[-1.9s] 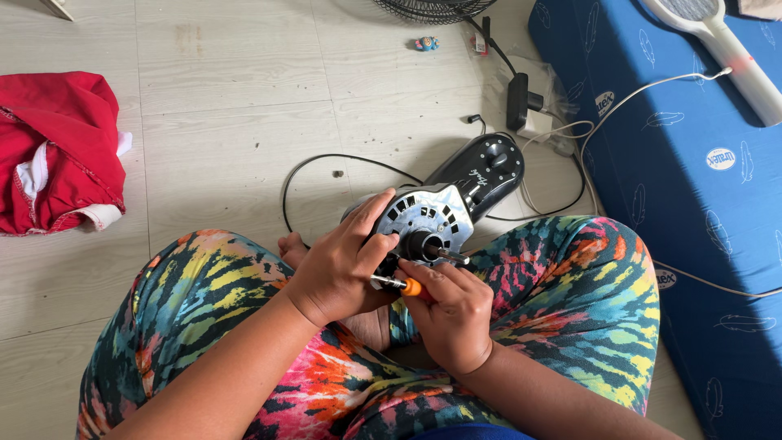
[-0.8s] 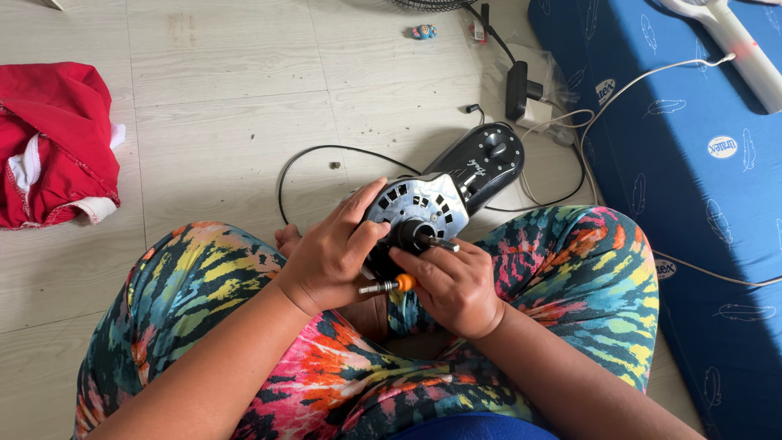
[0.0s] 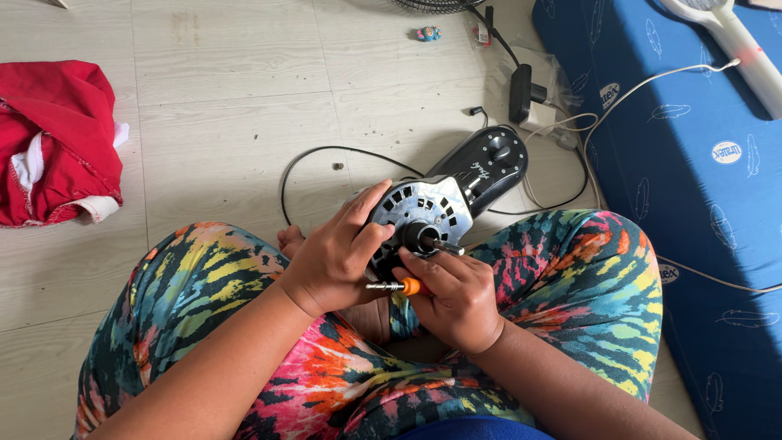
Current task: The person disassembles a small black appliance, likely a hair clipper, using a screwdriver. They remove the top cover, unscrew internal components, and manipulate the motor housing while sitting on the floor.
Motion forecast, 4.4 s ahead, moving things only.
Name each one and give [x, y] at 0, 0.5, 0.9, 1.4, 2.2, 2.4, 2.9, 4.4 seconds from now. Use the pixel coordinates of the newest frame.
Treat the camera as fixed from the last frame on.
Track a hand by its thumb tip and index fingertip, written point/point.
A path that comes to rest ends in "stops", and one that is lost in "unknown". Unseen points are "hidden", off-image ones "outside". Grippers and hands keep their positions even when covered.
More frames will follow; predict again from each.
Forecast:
orange and red screwdriver: [412, 287] [401, 299] [402, 295] [406, 295] [439, 263] [435, 262] [428, 260] [418, 260]
right hand: [401, 276]/[399, 252] [411, 293]/[393, 256] [409, 290]/[391, 263] [413, 288]/[393, 261] [481, 285]/[445, 262] [471, 279]/[440, 256] [466, 281]/[433, 255] [457, 280]/[435, 260]

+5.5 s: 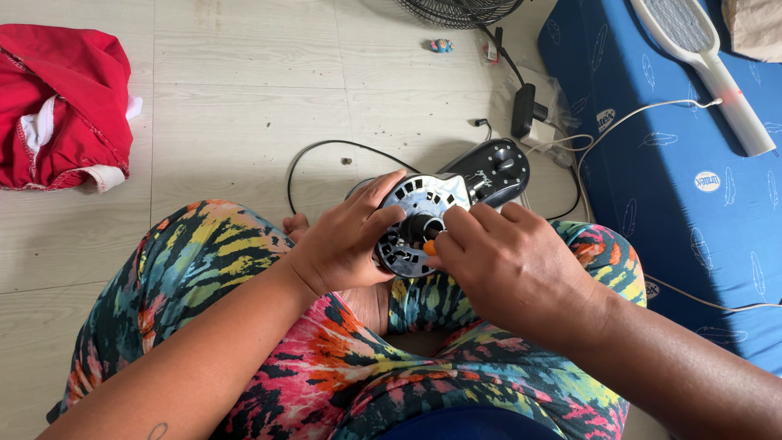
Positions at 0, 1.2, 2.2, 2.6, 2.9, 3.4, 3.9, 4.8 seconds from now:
orange and red screwdriver: [431, 247] [429, 247] [425, 246] [423, 245] [421, 244] [424, 244] [423, 247] [422, 231]
right hand: [444, 263]/[458, 255] [442, 265]/[451, 257] [423, 265]/[444, 251] [455, 270]/[439, 254] [425, 261]/[446, 256] [431, 260]/[435, 245] [422, 265]/[437, 255] [460, 244]/[439, 228]

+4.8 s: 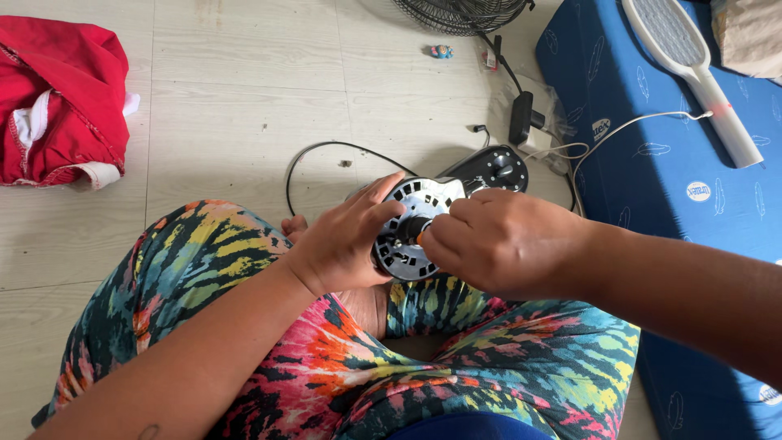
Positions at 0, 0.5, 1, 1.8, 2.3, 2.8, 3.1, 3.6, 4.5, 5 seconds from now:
black fan motor body: [435, 203] [430, 198] [436, 187] [438, 207] [439, 205] [437, 204] [410, 191] [359, 199] [373, 203] [368, 206]
orange and red screwdriver: [422, 240] [429, 243] [429, 248] [431, 256] [440, 265] [437, 253] [415, 227] [345, 254] [349, 265] [354, 269]
left hand: [410, 267]/[407, 198] [407, 264]/[402, 201] [401, 270]/[407, 199] [410, 265]/[406, 213] [410, 258]/[414, 210] [401, 263]/[402, 203] [378, 254]/[379, 175] [305, 254]/[314, 190] [336, 231]/[343, 164] [308, 285]/[303, 141]
right hand: [460, 254]/[438, 237] [428, 267]/[444, 232] [417, 251]/[408, 214] [451, 282]/[454, 266] [443, 281]/[461, 268] [432, 264]/[441, 237] [415, 231]/[422, 226] [352, 269]/[357, 249] [372, 293]/[367, 271] [383, 318]/[357, 276]

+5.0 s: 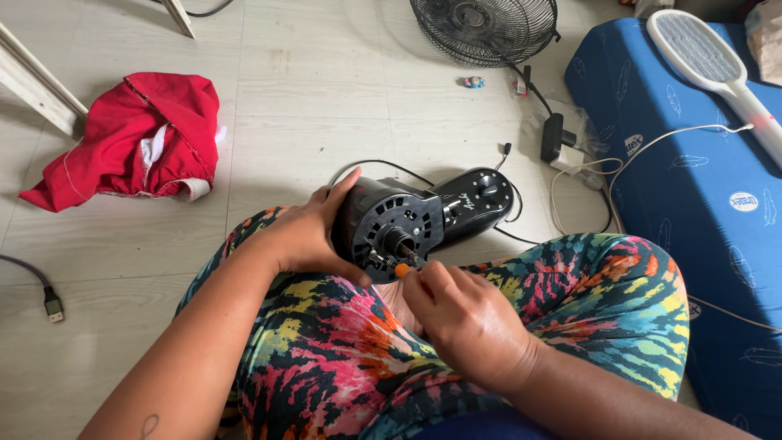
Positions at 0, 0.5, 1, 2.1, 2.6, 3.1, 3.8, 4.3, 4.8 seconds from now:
orange and red screwdriver: [403, 271] [398, 274] [389, 279] [401, 253] [401, 272] [406, 282] [408, 272] [412, 270] [405, 266]
left hand: [358, 290]/[355, 163] [357, 288]/[357, 174] [357, 288]/[355, 175] [370, 279]/[353, 173] stops
right hand: [430, 317]/[407, 277] [427, 304]/[412, 280] [399, 303]/[406, 295] [440, 274]/[425, 258] [412, 296]/[435, 286] [405, 270]/[425, 303] [414, 283]/[433, 293] [427, 289]/[441, 260] [417, 272]/[441, 284]

